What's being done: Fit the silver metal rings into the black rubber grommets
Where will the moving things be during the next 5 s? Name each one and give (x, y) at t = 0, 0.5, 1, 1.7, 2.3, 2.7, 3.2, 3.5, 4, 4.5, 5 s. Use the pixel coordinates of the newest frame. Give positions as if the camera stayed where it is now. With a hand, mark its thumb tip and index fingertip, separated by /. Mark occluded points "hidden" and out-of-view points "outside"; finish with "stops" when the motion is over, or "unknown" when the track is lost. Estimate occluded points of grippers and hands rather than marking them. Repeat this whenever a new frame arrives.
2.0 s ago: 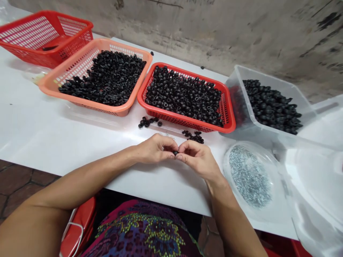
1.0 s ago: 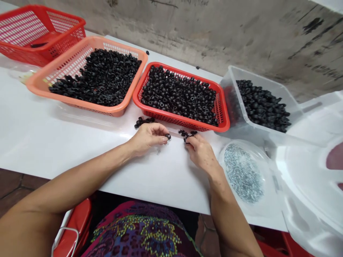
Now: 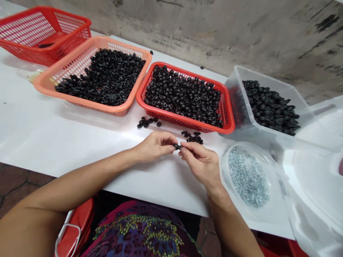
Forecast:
black rubber grommet: (176, 146) (176, 149) (175, 153) (178, 153) (211, 139) (241, 126) hidden hidden hidden hidden hidden
black rubber grommet: hidden hidden hidden hidden hidden hidden hidden hidden (159, 135) (167, 141) (171, 135)
left hand: (177, 149)/(179, 147) (172, 149)/(178, 152) (170, 152)/(175, 157) (177, 152)/(182, 155) (181, 157)/(193, 151) (157, 129)/(155, 131) (142, 126)/(142, 122) (145, 128)/(147, 124) (158, 138)/(159, 137) (169, 144)/(169, 140) (172, 137)/(172, 133)
right hand: (183, 148)/(178, 145) (183, 151)/(178, 156) (178, 154)/(176, 158) (182, 157)/(170, 150) (176, 156)/(169, 153) (237, 126)/(239, 114) (196, 131)/(192, 130) (175, 143)/(170, 145) (172, 142)/(167, 147) (177, 136)/(178, 137) (180, 138)/(179, 137)

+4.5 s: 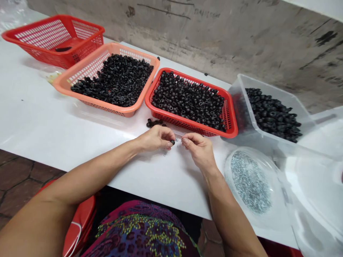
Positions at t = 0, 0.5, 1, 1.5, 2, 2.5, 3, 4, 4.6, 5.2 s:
black rubber grommet: (173, 142) (176, 136) (178, 136) (179, 140) (180, 144) (178, 137) (172, 127) (167, 120) (176, 135) (180, 142)
left hand: (174, 146)/(175, 142) (178, 138)/(178, 135) (178, 138)/(178, 135) (180, 143)/(178, 139) (183, 150)/(181, 145) (179, 139)/(176, 137) (172, 129)/(171, 125) (166, 124)/(167, 119) (178, 138)/(178, 132) (181, 145)/(182, 140)
right hand: (182, 138)/(183, 139) (186, 140)/(184, 139) (187, 140)/(185, 139) (183, 142)/(182, 140) (182, 147)/(184, 144) (202, 134)/(199, 137) (200, 145)/(194, 144) (163, 147)/(161, 151) (190, 134)/(193, 134) (185, 137)/(189, 135)

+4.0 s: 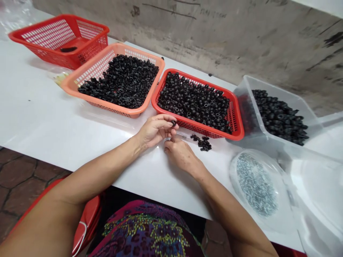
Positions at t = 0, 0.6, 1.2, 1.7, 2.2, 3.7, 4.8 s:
black rubber grommet: (174, 123) (183, 138) (187, 144) (186, 144) (185, 144) (184, 144) (183, 147)
silver metal ring: hidden (194, 139) (190, 141) (188, 145) (187, 144) (187, 143) hidden
small black plastic insert: hidden hidden hidden hidden (194, 141) (188, 146) (185, 148)
left hand: (173, 126)/(174, 121) (185, 141)/(185, 135) (188, 148)/(189, 142) (188, 148)/(188, 143) (186, 147)/(188, 142) (183, 146)/(188, 145) (180, 148)/(186, 150)
right hand: (168, 149)/(166, 152) (198, 137)/(200, 136) (192, 140)/(196, 137) (188, 140)/(190, 138) (195, 140)/(191, 135) (190, 147)/(184, 145) (186, 148)/(185, 150)

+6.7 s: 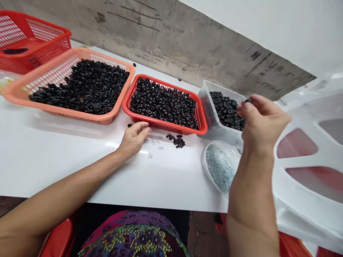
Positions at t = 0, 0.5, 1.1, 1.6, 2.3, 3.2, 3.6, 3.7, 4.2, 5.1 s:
black rubber grommet: hidden hidden hidden (135, 130) (149, 135) (151, 136) (154, 140) (155, 141) stops
left hand: (151, 128)/(150, 125) (144, 125)/(147, 123) (130, 126)/(136, 125) (134, 132)/(138, 133) (149, 138)/(150, 137) (151, 138)/(155, 136) (154, 143)/(156, 139) (155, 144)/(158, 140) (158, 147)/(160, 144) (158, 144)/(158, 141)
right hand: (242, 100)/(249, 94) (186, 130)/(183, 129) (172, 137)/(166, 134) (170, 136)/(166, 139) (172, 136)/(167, 137) (162, 141)/(159, 142) (160, 143)/(160, 145) (159, 143)/(159, 147) (160, 141)/(159, 144) (167, 142)/(167, 141)

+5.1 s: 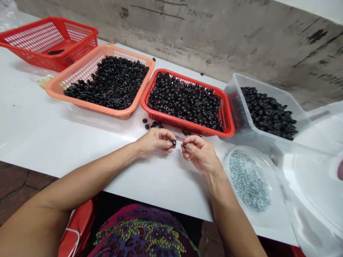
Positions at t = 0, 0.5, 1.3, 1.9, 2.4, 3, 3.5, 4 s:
black rubber grommet: (174, 143) (175, 144) (175, 145) (175, 145) (175, 146) (176, 148) (175, 147) (179, 150)
left hand: (175, 145)/(175, 141) (177, 147)/(177, 143) (175, 147)/(177, 144) (175, 147)/(178, 146) (171, 147)/(176, 148) (172, 149)/(176, 151) (171, 148)/(175, 150) (177, 149)/(183, 151)
right hand: (186, 144)/(185, 142) (182, 145)/(181, 141) (181, 147)/(177, 145) (183, 148)/(178, 147) (181, 149)/(176, 151) (178, 149)/(176, 150) (177, 148)/(175, 150) (182, 154)/(172, 145)

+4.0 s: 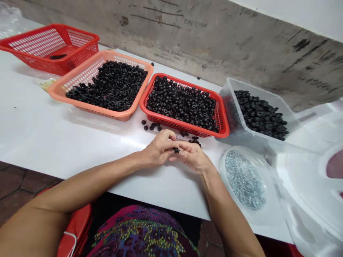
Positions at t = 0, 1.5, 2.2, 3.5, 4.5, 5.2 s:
black rubber grommet: (177, 150) (294, 98) hidden hidden hidden hidden
left hand: (175, 149)/(180, 151) (166, 128)/(165, 125) (149, 124)/(154, 122) (158, 134)/(161, 132) (168, 136)/(166, 135) (166, 138)/(172, 136)
right hand: (179, 154)/(170, 145) (280, 101)/(297, 91) (200, 133)/(196, 137) (180, 151)/(173, 151) (179, 151)/(172, 154) (173, 151)/(170, 154)

